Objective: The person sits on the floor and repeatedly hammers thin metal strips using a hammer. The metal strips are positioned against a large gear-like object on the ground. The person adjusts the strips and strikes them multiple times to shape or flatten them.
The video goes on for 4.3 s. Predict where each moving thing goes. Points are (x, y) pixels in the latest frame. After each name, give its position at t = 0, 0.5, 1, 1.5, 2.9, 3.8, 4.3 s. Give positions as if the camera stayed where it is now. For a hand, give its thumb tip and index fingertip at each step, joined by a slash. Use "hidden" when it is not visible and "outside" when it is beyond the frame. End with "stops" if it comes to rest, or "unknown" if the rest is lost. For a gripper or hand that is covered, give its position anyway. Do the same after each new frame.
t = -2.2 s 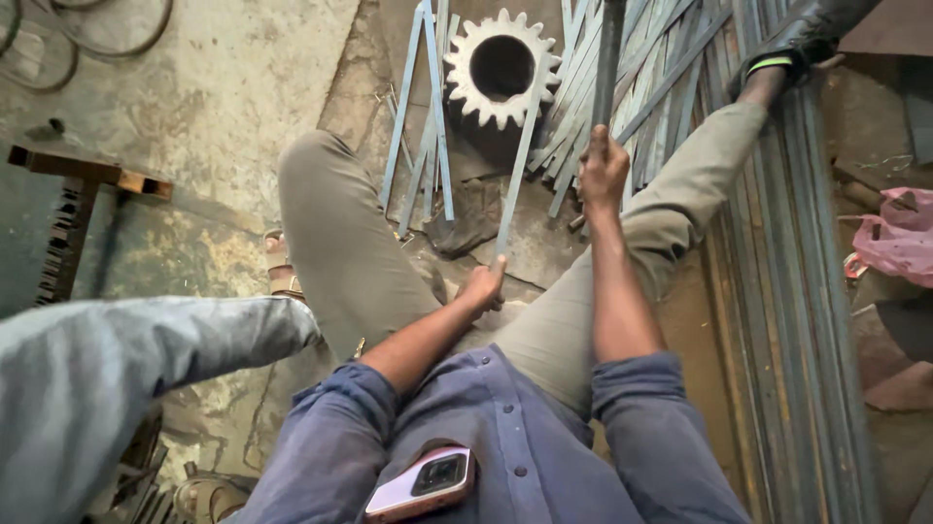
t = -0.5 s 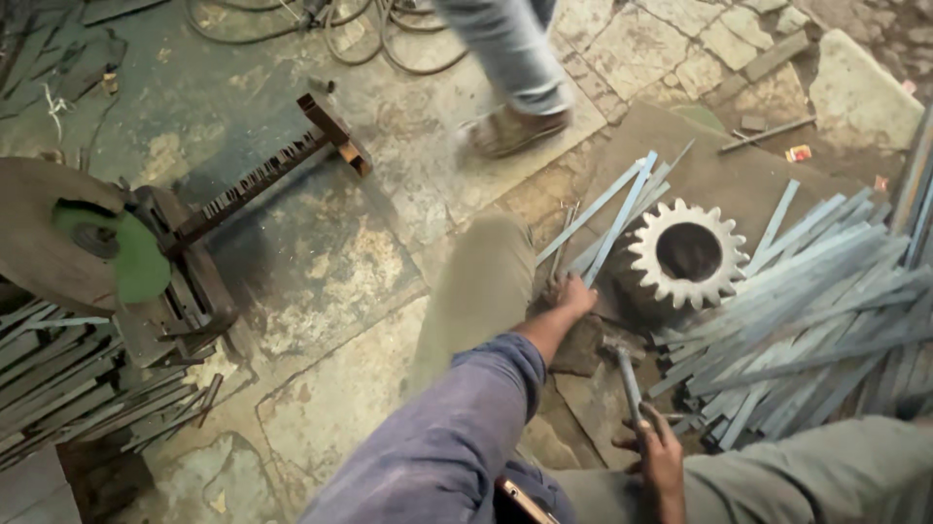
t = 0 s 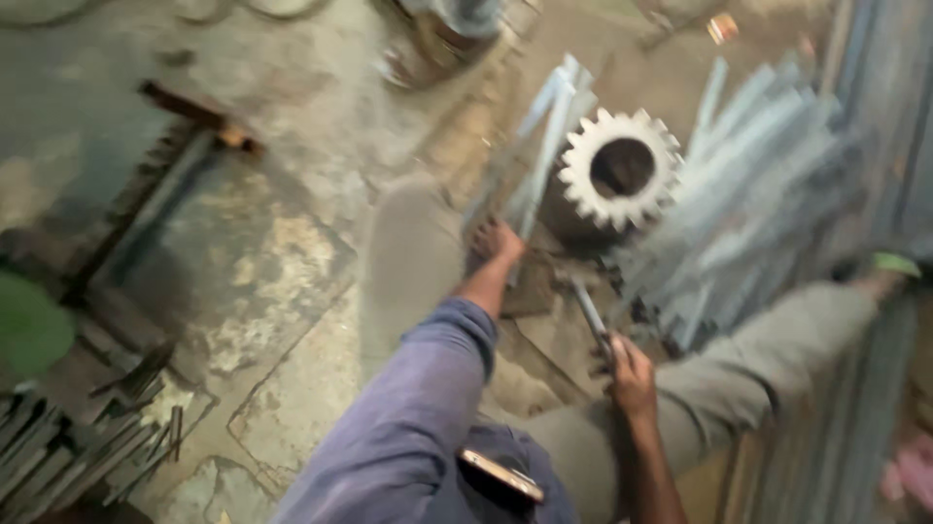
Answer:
metal-handled hammer: (592, 317) (596, 305) (582, 312) (579, 308) (600, 295) (624, 322) (698, 206)
thin flat metal strip: (547, 192) (547, 192) (516, 180) (562, 144) (719, 108) (700, 158) (673, 153)
left hand: (517, 235)/(489, 211) (512, 227)/(476, 205) (469, 205)/(457, 217) (520, 208)/(517, 215) (681, 113)/(698, 132) (649, 211)/(639, 233) (609, 204)/(601, 227)
right hand: (617, 341)/(602, 334) (613, 335)/(601, 326) (604, 330)/(588, 326) (592, 320)/(583, 320) (609, 329)/(602, 318) (619, 336)/(610, 331) (666, 261)/(659, 266)

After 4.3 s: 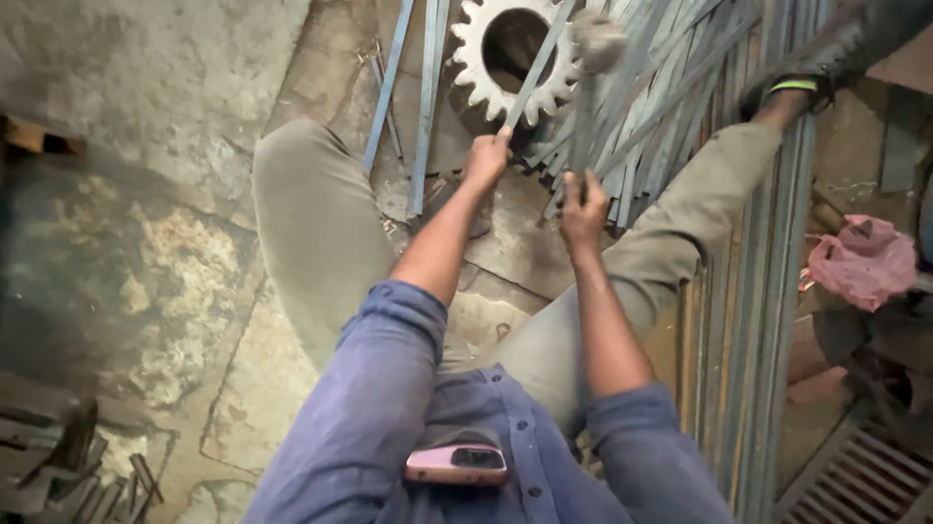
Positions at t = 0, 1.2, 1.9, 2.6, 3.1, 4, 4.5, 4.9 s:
metal-handled hammer: (585, 105) (528, 117) (545, 142) (573, 148) (596, 138) (612, 56) (567, 168) (476, 142)
thin flat metal strip: (542, 55) (468, 133) (526, 4) (554, 26) (534, 43) (528, 93) (521, 122) (428, 65)
left hand: (506, 127)/(506, 153) (450, 230)/(452, 255) (524, 65)/(545, 74) (550, 57)/(561, 79) (504, 128)/(503, 152) (490, 181)/(482, 183) (490, 201)/(496, 192) (419, 108)/(428, 104)
right hand: (569, 171)/(565, 178) (533, 155)/(531, 166) (554, 173)/(545, 193) (580, 180)/(560, 212) (598, 187)/(570, 215) (617, 110)/(599, 149) (575, 142)/(560, 167) (486, 155)/(489, 181)

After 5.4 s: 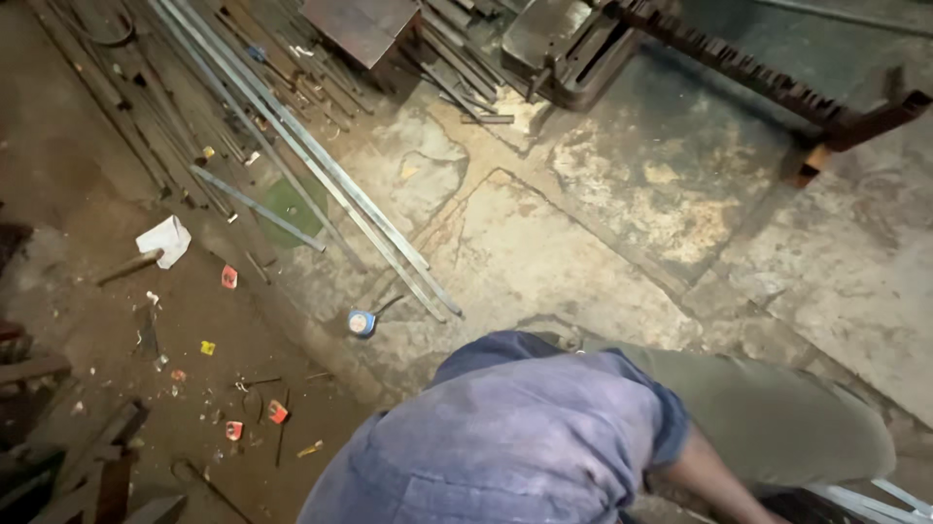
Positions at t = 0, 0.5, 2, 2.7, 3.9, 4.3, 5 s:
thin flat metal strip: hidden hidden (886, 516) outside outside outside outside
right hand: (824, 491)/(781, 479) (814, 499)/(777, 491) outside (659, 511)/outside outside outside outside

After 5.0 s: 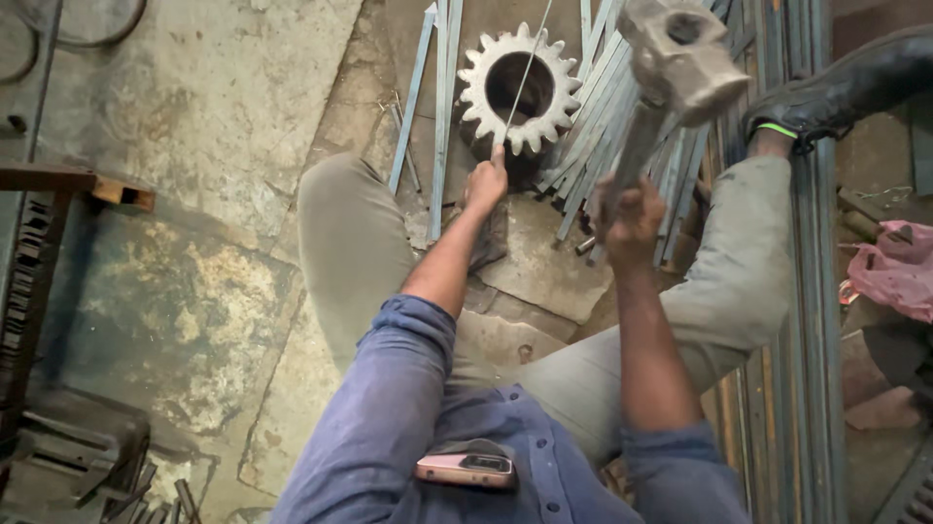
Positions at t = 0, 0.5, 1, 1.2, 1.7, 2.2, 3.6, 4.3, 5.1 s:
metal-handled hammer: (646, 124) (613, 73) (595, 119) (574, 157) (580, 155) (588, 156) (573, 147) (581, 153) (622, 118)
thin flat metal strip: (528, 70) (520, 110) (515, 122) (524, 99) (574, 28) (606, 30) (519, 84) (533, 17) (550, 87)
left hand: (498, 146)/(494, 172) (486, 195)/(480, 217) (481, 218)/(471, 236) (509, 183)/(506, 189) (564, 55)/(601, 58) (595, 23)/(617, 58) (517, 160)/(506, 164) (521, 26)/(544, 36) (524, 173)/(516, 188)
right hand: (618, 189)/(601, 190) (608, 123)/(598, 140) (593, 162)/(585, 186) (579, 183)/(587, 204) (581, 191)/(586, 215) (586, 192)/(586, 217) (570, 193)/(584, 198) (570, 207)/(584, 210) (582, 180)/(593, 190)

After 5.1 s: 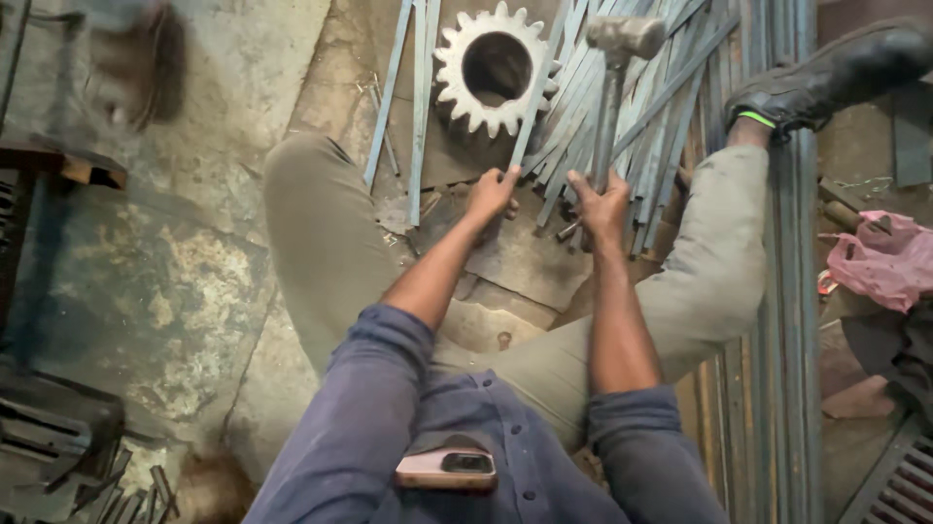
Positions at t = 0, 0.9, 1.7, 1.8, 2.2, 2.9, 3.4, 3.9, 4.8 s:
metal-handled hammer: (609, 114) (609, 84) (574, 193) (573, 190) (558, 167) (572, 165) (578, 173) (589, 155) (613, 107)
thin flat metal strip: (538, 84) (509, 165) (521, 143) (551, 67) (529, 65) (546, 54) (585, 48) (533, 101) (523, 139)
left hand: (515, 172)/(509, 187) (482, 254)/(482, 267) (496, 211)/(493, 227) (505, 178)/(507, 187) (483, 156)/(499, 177) (538, 94)/(563, 100) (580, 55)/(602, 75) (525, 159)/(525, 174) (496, 221)/(495, 235)
right hand: (572, 177)/(583, 187) (600, 139)/(589, 157) (574, 205)/(568, 241) (571, 201)/(568, 237) (560, 192)/(557, 224) (572, 193)/(570, 222) (574, 196)/(576, 225) (598, 187)/(579, 219) (612, 167)/(591, 188)

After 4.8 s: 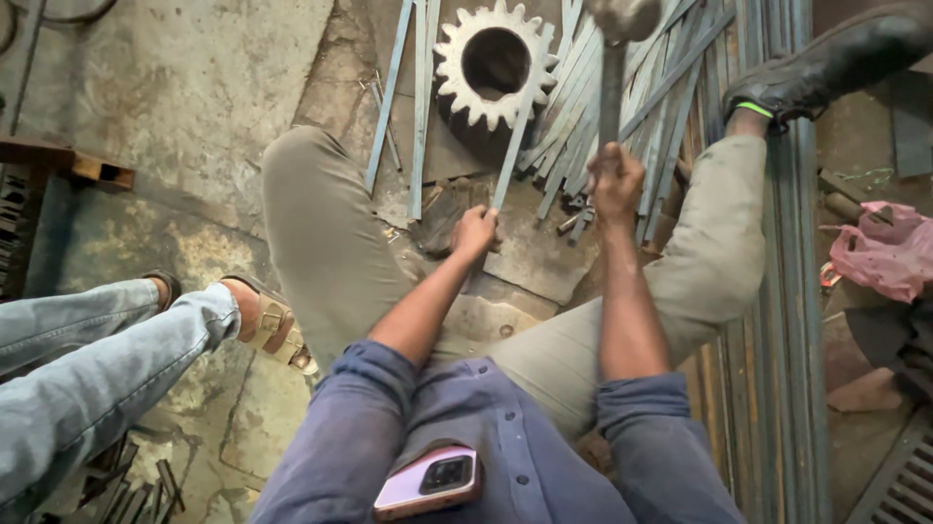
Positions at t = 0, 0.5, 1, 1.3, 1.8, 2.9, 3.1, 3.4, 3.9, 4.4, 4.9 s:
metal-handled hammer: (612, 87) (601, 77) (580, 107) (566, 130) (579, 146) (602, 108) (574, 114) (619, 87) (566, 123) (487, 255) (498, 251)
thin flat metal strip: (520, 124) (510, 146) (508, 140) (519, 73) (568, 22) (527, 103) (527, 135) (521, 155) (505, 162) (563, 73) hidden
left hand: (495, 210)/(495, 223) (484, 239)/(484, 255) (480, 236)/(481, 253) (517, 142)/(522, 132) (562, 46)/(591, 58) (504, 190)/(498, 200) (497, 227)/(495, 243) (488, 254)/(490, 274) (479, 256)/(483, 275) (535, 150)/(520, 138) (433, 170)/(404, 164)
right hand: (612, 150)/(592, 173) (600, 136)/(584, 161) (574, 155)/(571, 187) (567, 169)/(574, 188) (575, 167)/(580, 191) (602, 168)/(588, 187) (580, 162)/(576, 191) (618, 146)/(596, 167) (554, 161)/(557, 184) (475, 255)/(474, 259) (488, 257)/(490, 269)

